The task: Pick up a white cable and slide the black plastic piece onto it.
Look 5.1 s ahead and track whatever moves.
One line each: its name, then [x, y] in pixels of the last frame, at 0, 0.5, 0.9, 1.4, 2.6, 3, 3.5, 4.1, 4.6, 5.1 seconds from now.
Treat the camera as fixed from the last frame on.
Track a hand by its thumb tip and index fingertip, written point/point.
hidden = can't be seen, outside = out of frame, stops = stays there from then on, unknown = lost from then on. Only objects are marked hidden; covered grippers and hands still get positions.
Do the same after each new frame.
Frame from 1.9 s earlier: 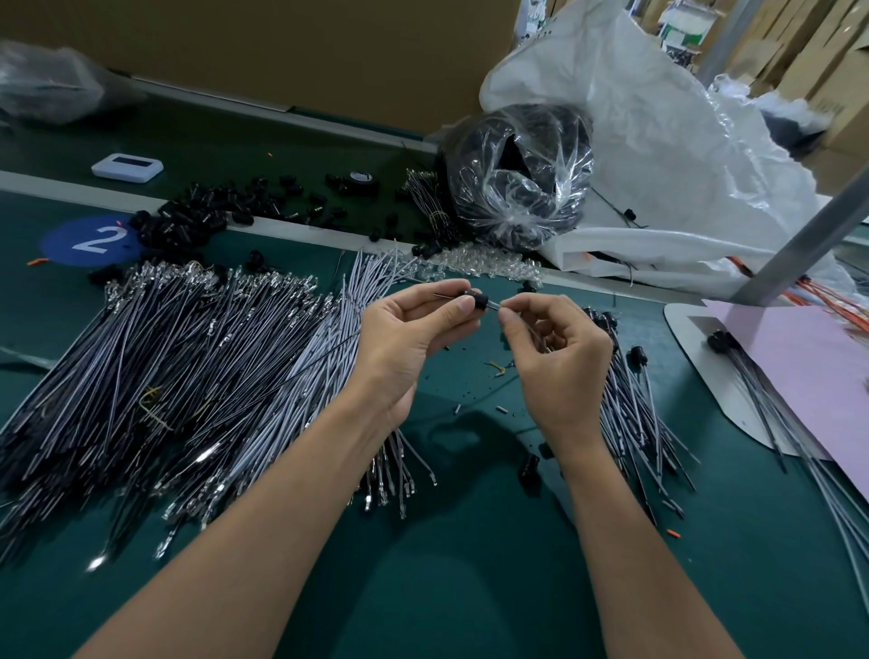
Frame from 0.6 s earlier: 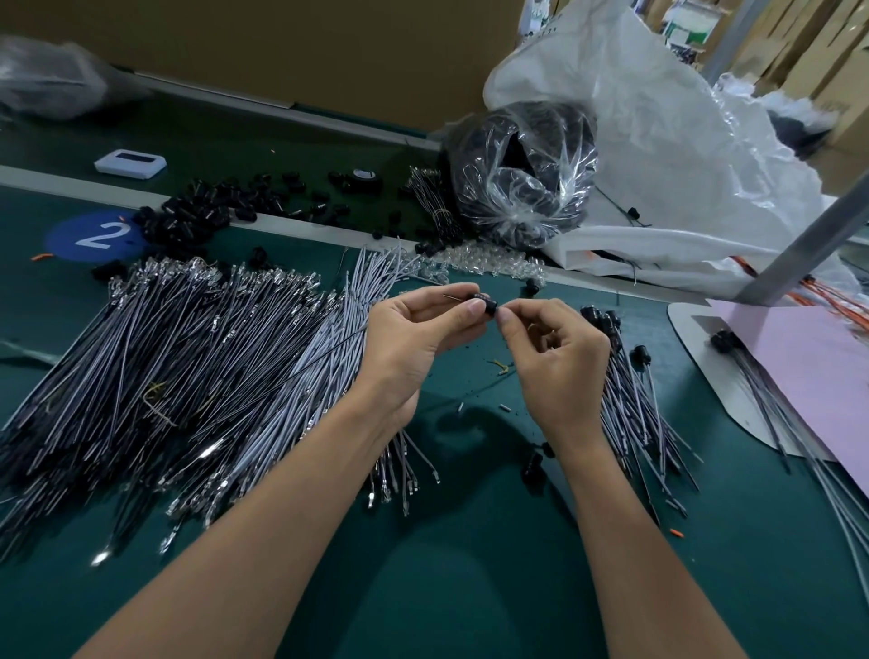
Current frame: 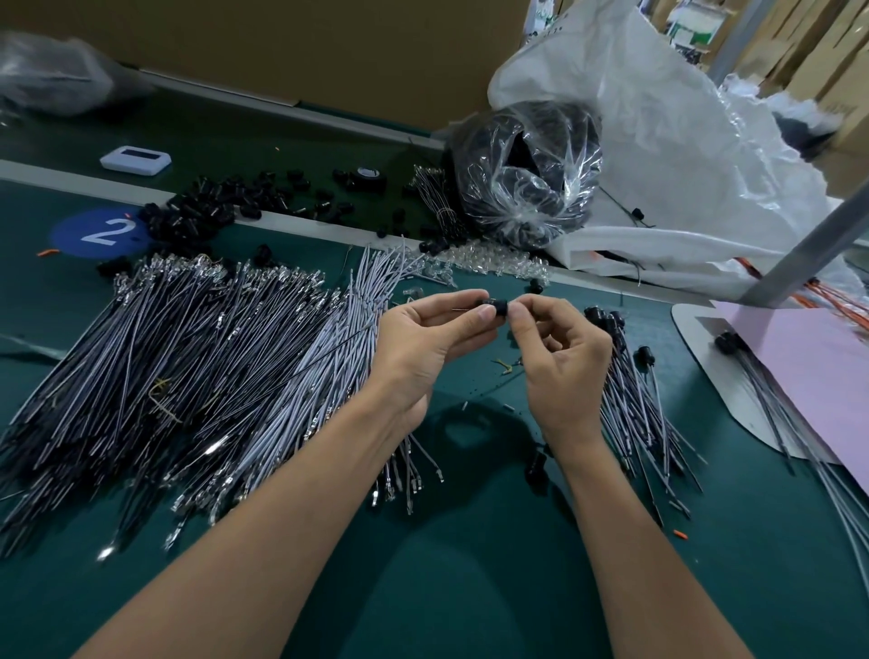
black plastic socket: [497, 308] [490, 305] [496, 314] [489, 309] [583, 282] [502, 296] [463, 275] [480, 285] [471, 303] [467, 299]
white cable: [539, 337] [534, 335] [525, 328] [515, 321] [502, 285] [522, 372] [482, 337] [472, 377] [476, 383] [490, 379]
black cable: [379, 327] [372, 329] [376, 329] [374, 330] [502, 288] [501, 387] [478, 357] [489, 378] [496, 384] [500, 367]
left hand: [495, 315]/[491, 298] [487, 313]/[483, 294] [496, 324]/[492, 306] [490, 316]/[485, 299] [444, 280]/[451, 285] [497, 301]/[509, 302] [473, 278]/[485, 275] [488, 294]/[497, 281] [474, 294]/[474, 286] [460, 285]/[472, 276]
right hand: [516, 305]/[509, 307] [504, 311]/[503, 299] [514, 311]/[509, 312] [513, 314]/[511, 292] [584, 283]/[569, 280] [516, 297]/[517, 293] [485, 310]/[460, 319] [474, 324]/[464, 332] [458, 334]/[465, 337] [468, 327]/[467, 335]

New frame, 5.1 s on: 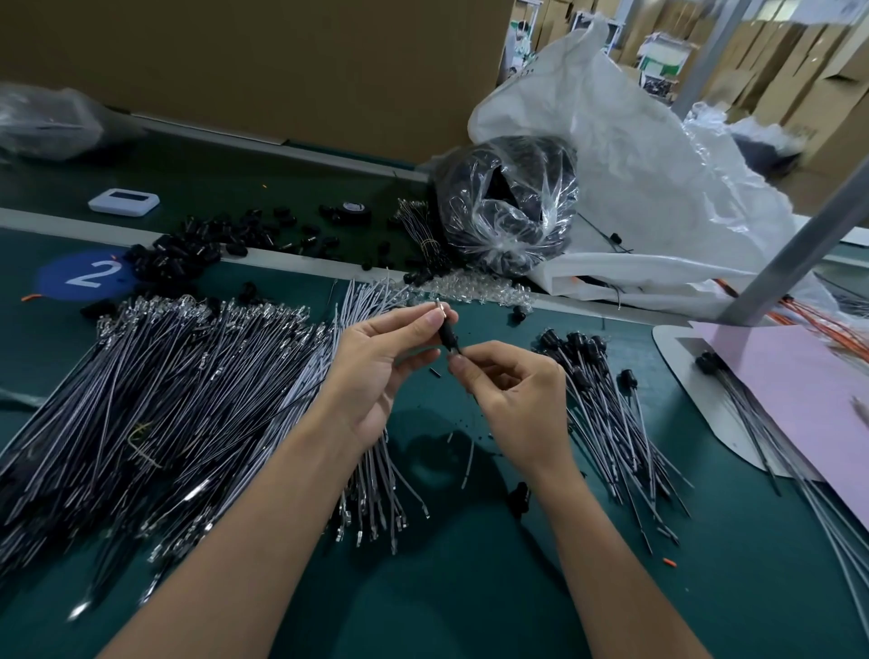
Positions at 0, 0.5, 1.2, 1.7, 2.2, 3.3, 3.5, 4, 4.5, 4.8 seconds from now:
black plastic socket: [447, 333] [445, 328] [445, 326] [462, 319] [464, 317] [457, 334] [456, 332] [452, 330] [466, 326] [462, 319]
black cable: [482, 398] [476, 396] [479, 397] [487, 411] stops
left hand: [439, 319]/[452, 310] [437, 314]/[454, 305] [434, 311]/[447, 305] [473, 339]/[470, 308] [480, 344]/[481, 311] [467, 326]/[455, 315] [462, 323]/[450, 316] [447, 317]/[447, 310] [485, 356]/[486, 333] [481, 344]/[485, 318]
right hand: [451, 358]/[449, 367] [449, 358]/[451, 377] [453, 358]/[450, 364] [463, 348]/[459, 346] [461, 347]/[459, 347] [454, 352]/[452, 347] [452, 352]/[450, 347] [451, 349]/[446, 342] [465, 348]/[461, 334] [463, 344]/[457, 345]

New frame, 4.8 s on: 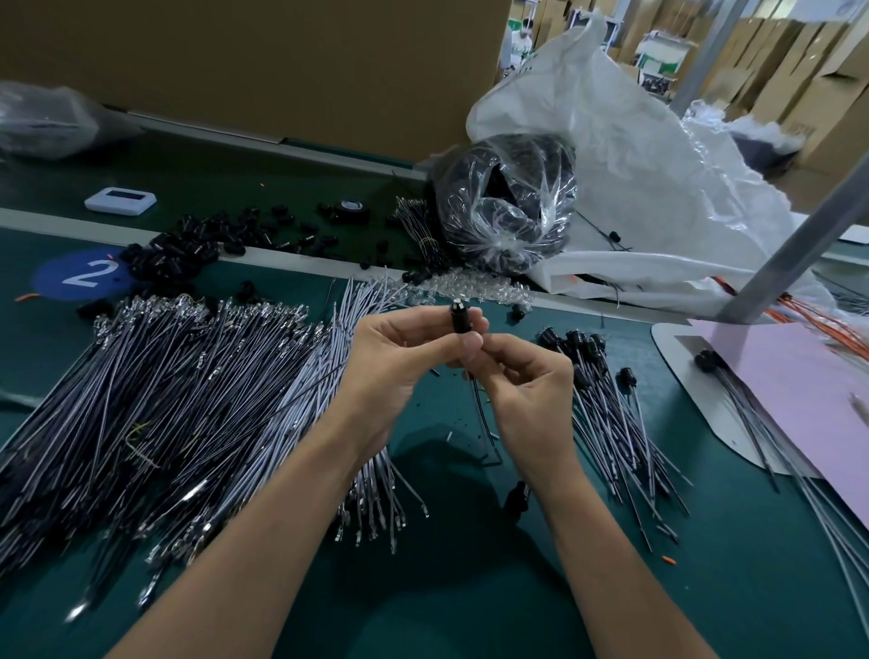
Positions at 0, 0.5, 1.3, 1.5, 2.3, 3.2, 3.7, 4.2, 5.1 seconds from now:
black plastic socket: [460, 318] [457, 308] [471, 319] [477, 319] [467, 322] [410, 283] [448, 336] [448, 339] [469, 359]
white cable: [477, 394] [474, 390] [475, 403] [473, 408] [464, 415] [390, 352] [396, 404] [395, 404] [406, 389]
black cable: [483, 408] [471, 402] [450, 393] [442, 394] hidden [387, 352] [391, 401] [389, 404] [393, 386]
small clear plastic insert: hidden hidden hidden hidden hidden hidden hidden [459, 316] [479, 351]
left hand: [479, 343]/[484, 316] [473, 332]/[476, 298] [483, 347]/[486, 306] [489, 349]/[492, 307] [483, 353]/[487, 309] [419, 300]/[432, 293] [453, 351]/[460, 347] [452, 355]/[457, 341] [476, 377]/[477, 356]
right hand: [462, 342]/[456, 344] [448, 352]/[445, 352] [459, 343]/[453, 352] [458, 343]/[456, 355] [447, 353]/[445, 352] [469, 320]/[450, 322] [435, 315]/[422, 307] [460, 315]/[462, 310] [489, 354]/[480, 347]

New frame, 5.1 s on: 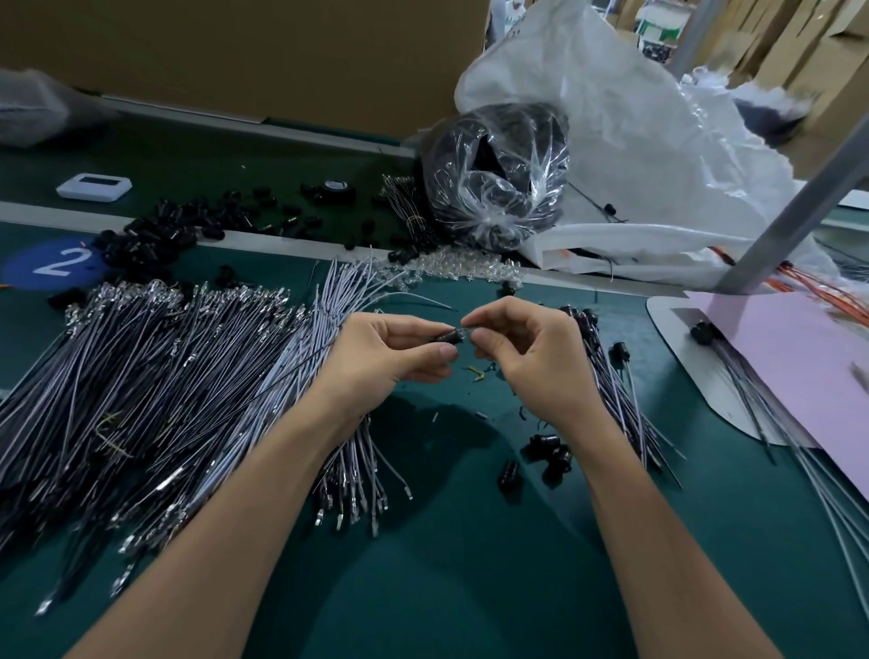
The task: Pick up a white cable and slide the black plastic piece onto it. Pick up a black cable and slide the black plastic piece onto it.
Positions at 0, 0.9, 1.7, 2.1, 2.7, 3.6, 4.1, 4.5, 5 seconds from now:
black plastic socket: [451, 337] [458, 362] [460, 364] [465, 351] [716, 250] hidden hidden hidden hidden
white cable: [387, 370] hidden hidden hidden [733, 348] hidden hidden hidden hidden
black cable: [373, 367] hidden hidden hidden [741, 363] hidden hidden hidden hidden
small clear plastic insert: [463, 329] [470, 357] [469, 359] hidden hidden hidden hidden hidden hidden
white cable: hidden hidden hidden hidden hidden [359, 376] [446, 352] [546, 317] [525, 320]
left hand: [459, 355]/[460, 333] [458, 375]/[459, 362] [463, 377]/[464, 362] [468, 368]/[470, 352] [295, 246]/[361, 268] [261, 255]/[335, 272] [352, 277]/[367, 276] [224, 324]/[229, 304] [218, 314]/[232, 309]
right hand: [474, 332]/[463, 325] [474, 362]/[475, 362] [475, 363]/[473, 364] [470, 352]/[471, 345] [721, 216]/[699, 224] [358, 369]/[362, 384] [435, 310]/[432, 320] [557, 271]/[538, 263] [528, 281]/[510, 290]

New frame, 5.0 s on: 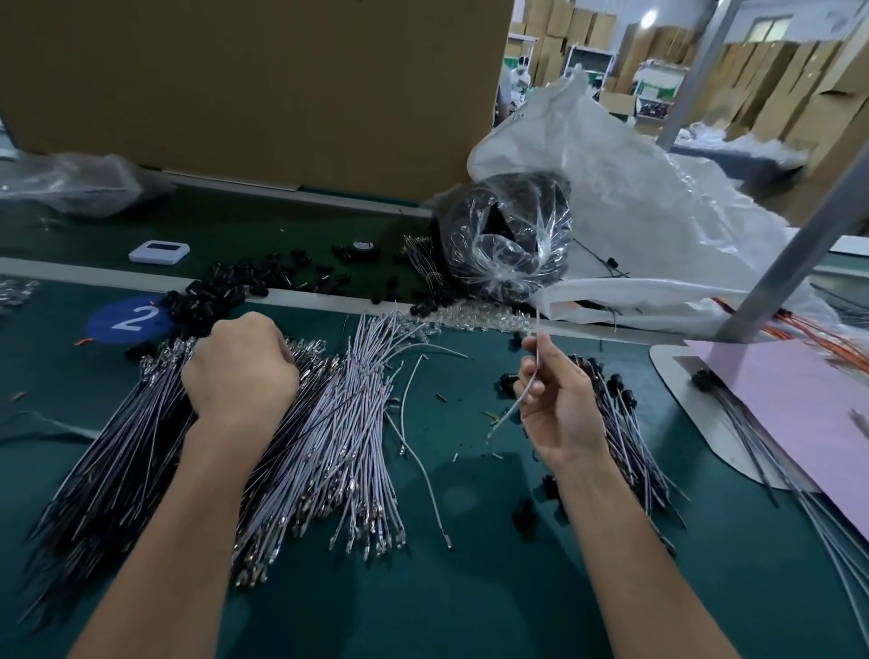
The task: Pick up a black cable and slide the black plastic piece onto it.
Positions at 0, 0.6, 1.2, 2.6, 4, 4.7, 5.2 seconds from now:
white cable: [535, 371] [492, 384] [495, 397] [534, 385] [528, 381] [529, 388] [515, 398]
black cable: hidden [460, 393] [496, 410] [537, 390] [532, 386] [530, 390] [519, 398]
black plastic socket: hidden hidden hidden [441, 350] [442, 354] [460, 372] [467, 376]
left hand: [271, 365]/[282, 360] [423, 390]/[460, 384] [481, 414]/[516, 418] [431, 361]/[447, 341] [433, 353]/[443, 348] [451, 373]/[461, 361] [458, 376]/[465, 368]
right hand: [536, 337]/[521, 345] [489, 358]/[475, 364] [482, 361]/[475, 368] [501, 359]/[496, 355] [500, 369]/[495, 360] [497, 370]/[491, 362] [473, 387]/[473, 360]

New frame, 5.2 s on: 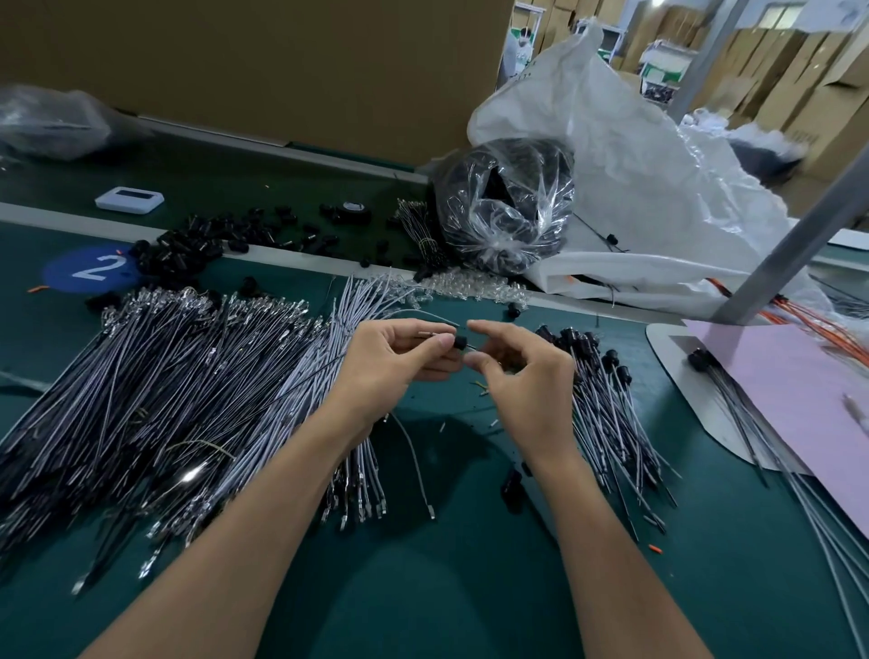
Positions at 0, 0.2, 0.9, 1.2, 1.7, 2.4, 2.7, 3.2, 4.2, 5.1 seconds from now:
white cable: [509, 367] [504, 362] [433, 311] [481, 324] [462, 417] [459, 403] [455, 408] [446, 413] [430, 416] [423, 417]
black cable: [513, 367] [508, 362] [433, 313] [484, 328] [466, 424] [463, 413] [461, 413] [466, 414] [469, 411] [458, 417]
black plastic socket: [459, 342] [459, 346] [498, 324] [572, 300] [451, 332] [446, 327] [435, 332] stops
left hand: [449, 341]/[458, 333] [451, 346]/[465, 338] [366, 304]/[382, 301] [441, 329]/[454, 328] [460, 322]/[470, 333] [454, 324]/[455, 308] [440, 312]/[439, 302] [429, 310]/[437, 304] stops
right hand: [465, 354]/[466, 326] [465, 348]/[466, 340] [495, 334]/[502, 324] [576, 296]/[556, 297] [448, 340]/[466, 338] [440, 351]/[434, 350] [433, 358]/[431, 358] [438, 353]/[429, 352] [443, 352]/[433, 361] [433, 354]/[421, 355]

